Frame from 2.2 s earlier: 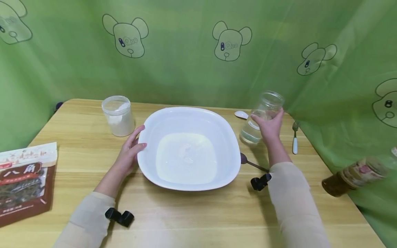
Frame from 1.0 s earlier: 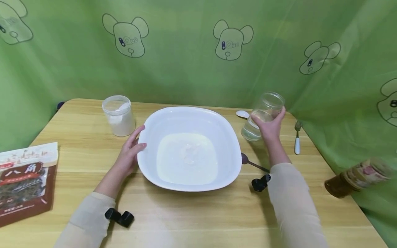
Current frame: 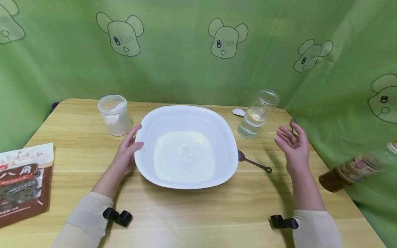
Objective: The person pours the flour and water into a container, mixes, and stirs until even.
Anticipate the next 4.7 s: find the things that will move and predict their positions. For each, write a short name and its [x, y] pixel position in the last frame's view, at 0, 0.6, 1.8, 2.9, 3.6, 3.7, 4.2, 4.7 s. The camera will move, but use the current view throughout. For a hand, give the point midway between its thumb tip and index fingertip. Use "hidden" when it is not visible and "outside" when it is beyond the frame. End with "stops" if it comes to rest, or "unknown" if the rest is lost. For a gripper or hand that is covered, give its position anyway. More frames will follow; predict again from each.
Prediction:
right hand: [291, 130] [286, 149] [268, 165] stops

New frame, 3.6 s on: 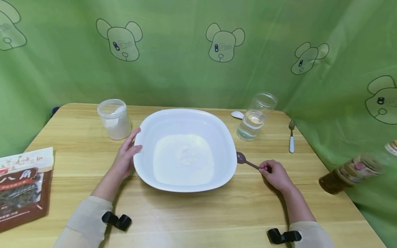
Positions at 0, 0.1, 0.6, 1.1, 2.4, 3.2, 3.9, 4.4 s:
brown long-handled spoon: [251, 164] [251, 164] [251, 164] [251, 164] [240, 130] [207, 125] [201, 134] [198, 140]
right hand: [269, 168] [269, 168] [269, 168] [269, 168] [261, 132] [232, 125] [222, 131] [218, 134]

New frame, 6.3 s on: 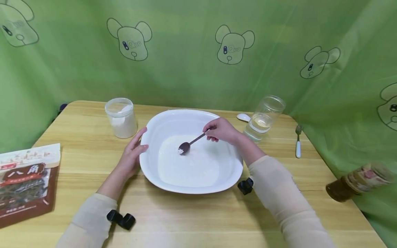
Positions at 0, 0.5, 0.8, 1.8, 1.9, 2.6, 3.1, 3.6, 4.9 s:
brown long-handled spoon: [195, 140] [200, 155] [212, 139] [211, 156] [217, 147] [184, 155] [217, 144] [185, 146] [203, 160]
right hand: [215, 133] [220, 144] [229, 134] [229, 147] [233, 141] [206, 148] [235, 139] [208, 141] [224, 152]

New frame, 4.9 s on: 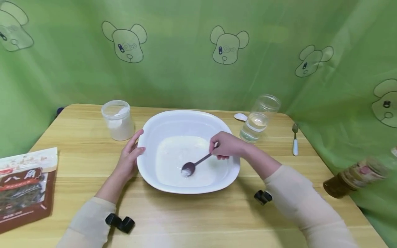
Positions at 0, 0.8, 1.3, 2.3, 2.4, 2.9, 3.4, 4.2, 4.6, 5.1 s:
brown long-handled spoon: [200, 161] [182, 158] [211, 148] [216, 148] [215, 143] [180, 147] [216, 160] [178, 155] [210, 159] [195, 136]
right hand: [221, 152] [206, 152] [229, 144] [235, 142] [233, 137] [203, 143] [233, 149] [199, 150] [226, 150] [212, 133]

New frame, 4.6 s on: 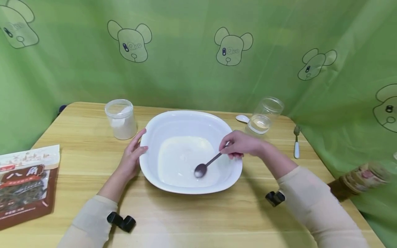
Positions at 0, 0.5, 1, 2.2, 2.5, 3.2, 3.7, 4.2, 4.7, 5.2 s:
brown long-handled spoon: [212, 160] [197, 136] [189, 168] [196, 168] [211, 149] [185, 165] [201, 143] [184, 160] [197, 140] [181, 160]
right hand: [229, 151] [215, 134] [210, 158] [217, 159] [229, 143] [208, 156] [219, 138] [205, 152] [214, 137] [203, 154]

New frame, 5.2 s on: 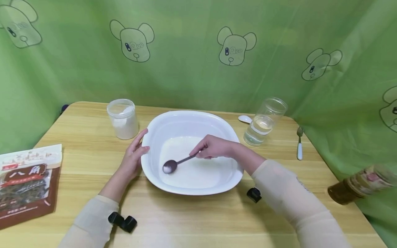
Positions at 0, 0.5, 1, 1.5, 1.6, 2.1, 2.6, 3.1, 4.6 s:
brown long-handled spoon: [182, 161] [205, 139] [194, 161] [195, 137] [185, 141] [206, 155] [189, 157] [197, 139] [213, 166]
right hand: [205, 155] [220, 137] [214, 151] [212, 137] [206, 141] [223, 149] [212, 150] [215, 138] [230, 156]

